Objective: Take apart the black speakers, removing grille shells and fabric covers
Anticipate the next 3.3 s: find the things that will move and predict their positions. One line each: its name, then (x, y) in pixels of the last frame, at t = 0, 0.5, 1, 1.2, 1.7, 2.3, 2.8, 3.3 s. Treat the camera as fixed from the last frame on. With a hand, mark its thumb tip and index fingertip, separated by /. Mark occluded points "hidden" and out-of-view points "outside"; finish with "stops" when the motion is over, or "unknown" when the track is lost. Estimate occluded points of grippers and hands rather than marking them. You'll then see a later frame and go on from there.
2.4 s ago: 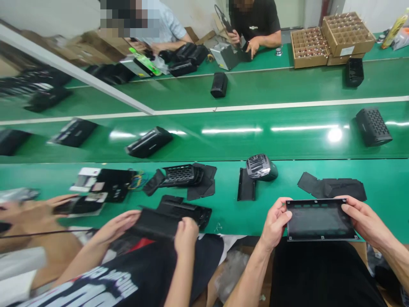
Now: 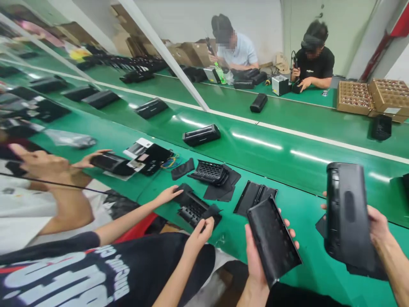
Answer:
black speaker body: hidden (399, 304) (377, 306) (371, 297) (365, 265) (374, 247) (381, 270) (358, 269)
black curved grille shell: (273, 240) (325, 252) (343, 276) (344, 276) (348, 257) (356, 265) (362, 273) (350, 258)
left hand: (249, 225)/(275, 215) (296, 227)/(339, 235) (323, 243)/(380, 242) (326, 235)/(376, 239) (333, 223)/(374, 235) (330, 212)/(350, 200) (344, 228)/(333, 198) (340, 249)/(335, 231)

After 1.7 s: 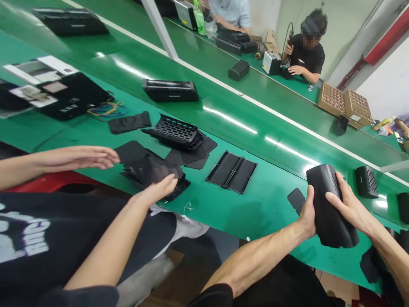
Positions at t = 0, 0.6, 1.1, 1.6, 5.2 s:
black speaker body: (332, 206) (337, 188) (332, 208) (313, 217) hidden
black curved grille shell: (317, 209) (321, 215) (324, 220) (314, 216) hidden
left hand: (310, 185)/(337, 193) (313, 172)/(325, 169) (319, 186)/(311, 170) (311, 205)/(306, 198) outside
right hand: (329, 200)/(339, 177) (341, 215)/(362, 199) (350, 228)/(346, 211) (331, 235)/(318, 226) outside

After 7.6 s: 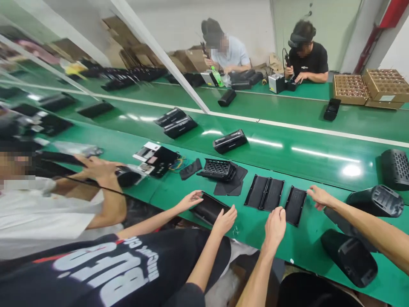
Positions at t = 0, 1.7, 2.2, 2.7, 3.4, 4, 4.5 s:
black speaker body: (374, 201) (389, 187) outside (376, 214) (346, 201) (337, 180) (353, 179)
black curved grille shell: (295, 206) (311, 220) (317, 214) (333, 203) (336, 204) hidden hidden
left hand: (284, 210)/(284, 208) (304, 197)/(331, 205) (308, 190)/(334, 197) (311, 188)/(346, 192) (320, 185)/(356, 178) (319, 170)/(350, 166) (341, 177)/(332, 156)
right hand: (303, 190)/(305, 190) outside/(391, 177) outside/(386, 192) (375, 198)/(376, 169) (339, 189)/(354, 158) (349, 210)/(368, 171) (366, 210)/(376, 173)

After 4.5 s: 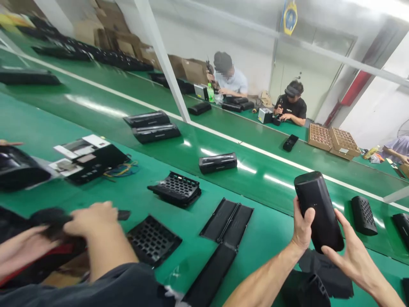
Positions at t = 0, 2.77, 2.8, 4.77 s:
black speaker body: (305, 291) (312, 296) (313, 296) hidden
black curved grille shell: (211, 275) (221, 275) (223, 274) (282, 261)
left hand: (310, 210)/(305, 191) (218, 262)/(216, 265) (219, 261)/(217, 266) (277, 263)/(282, 255)
right hand: (328, 244)/(336, 210) outside/(320, 287) outside/(320, 287) unknown

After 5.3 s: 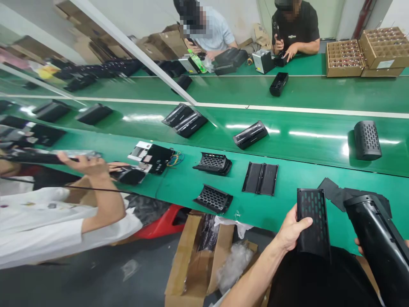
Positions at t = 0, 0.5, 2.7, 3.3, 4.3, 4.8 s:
black speaker body: hidden (380, 245) (387, 225) (350, 203) (335, 196) (327, 181)
black curved grille shell: (313, 223) (312, 221) (319, 204) (317, 196) (321, 204) (325, 209)
left hand: (315, 221)/(310, 207) (312, 226)/(310, 204) (303, 191)/(322, 194) (304, 183)/(328, 189) (306, 182)/(333, 177) (301, 170)/(331, 164)

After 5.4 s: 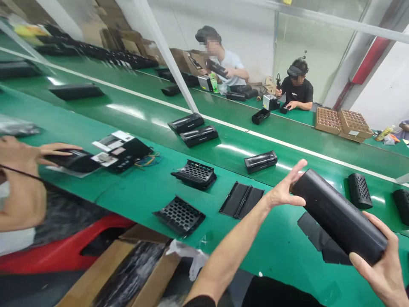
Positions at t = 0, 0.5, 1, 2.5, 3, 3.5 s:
black speaker body: (339, 217) (338, 218) (325, 250) (316, 244) (315, 198) (324, 172)
black curved grille shell: hidden hidden (328, 270) (316, 241) (315, 196) (324, 171)
right hand: (347, 248)/(368, 219) (341, 251)/(349, 216) (344, 266)/(340, 226) (332, 255)/(328, 251) (323, 204)/(319, 207) (323, 179)/(319, 187)

